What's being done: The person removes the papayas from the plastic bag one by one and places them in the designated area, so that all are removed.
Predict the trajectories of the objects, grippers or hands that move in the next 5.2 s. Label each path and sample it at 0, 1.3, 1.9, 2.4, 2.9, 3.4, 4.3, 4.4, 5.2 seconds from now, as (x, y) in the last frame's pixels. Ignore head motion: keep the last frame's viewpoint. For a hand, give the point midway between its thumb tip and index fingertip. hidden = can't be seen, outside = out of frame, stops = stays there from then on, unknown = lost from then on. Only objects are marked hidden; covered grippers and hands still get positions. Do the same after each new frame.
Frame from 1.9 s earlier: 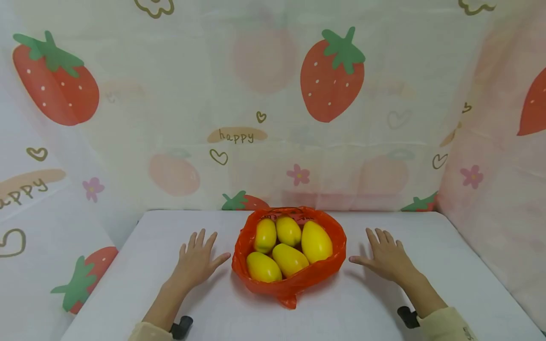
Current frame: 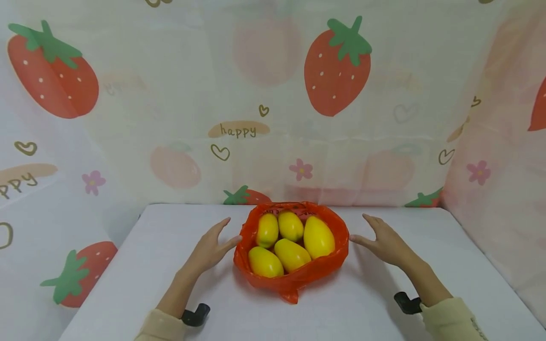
left hand: (235, 223) (247, 223) stops
right hand: (348, 222) (329, 214) (322, 210) (314, 211) (312, 211) (307, 217) (305, 233) stops

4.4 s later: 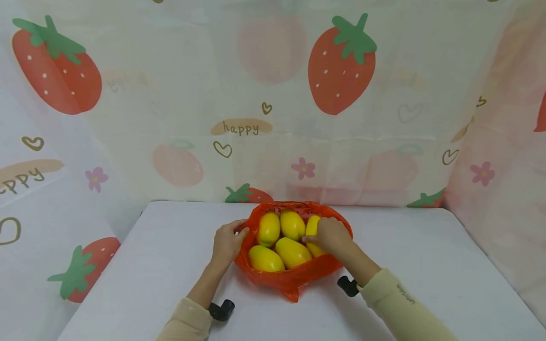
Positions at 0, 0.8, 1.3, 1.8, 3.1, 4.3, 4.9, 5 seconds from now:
large yellow papaya: (318, 237) (317, 234) (317, 231) (320, 230) (327, 216) (347, 209) (359, 208) (361, 209)
right hand: (306, 234) (307, 233) (308, 227) (308, 224) (315, 209) (336, 201) (346, 200) (348, 201)

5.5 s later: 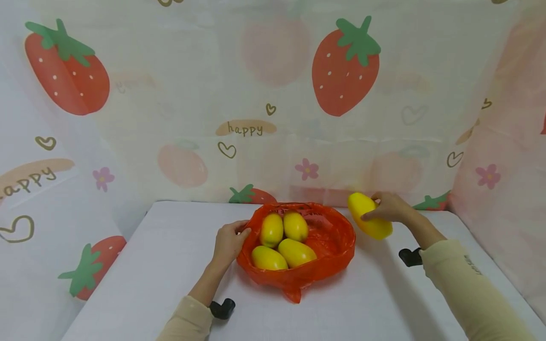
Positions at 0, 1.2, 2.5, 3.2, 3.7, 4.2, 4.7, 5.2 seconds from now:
right hand: (355, 207) (354, 215) (355, 209) (346, 198) (336, 199) (324, 201) (307, 212) (299, 223)

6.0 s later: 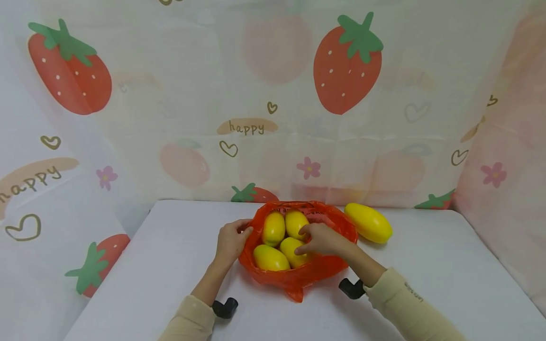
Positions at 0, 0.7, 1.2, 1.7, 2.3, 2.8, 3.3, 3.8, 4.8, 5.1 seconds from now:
small yellow papaya: (298, 253) (296, 252) (295, 253) (295, 254) (295, 254) (294, 253) (301, 246) (312, 238) (328, 220) (334, 214)
right hand: (291, 239) (290, 245) (291, 246) (290, 248) (290, 248) (290, 247) (296, 238) (302, 228) (319, 216) (324, 209)

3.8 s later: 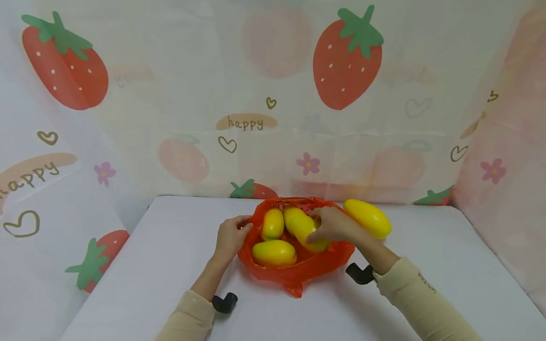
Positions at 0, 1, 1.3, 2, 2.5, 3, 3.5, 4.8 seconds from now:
small yellow papaya: (311, 234) (327, 216) (333, 210) (351, 199) (364, 198) (374, 197) (384, 198) (399, 206)
right hand: (301, 225) (318, 212) (323, 206) (340, 194) (351, 194) (362, 192) (370, 193) (385, 200)

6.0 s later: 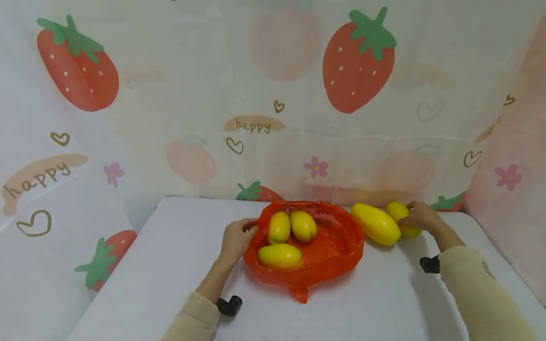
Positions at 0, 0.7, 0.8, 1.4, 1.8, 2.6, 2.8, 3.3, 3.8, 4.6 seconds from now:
right hand: (391, 213) (391, 213) (391, 213) (393, 208) (388, 199) (354, 198) (342, 201) (312, 214) (291, 229) (276, 244)

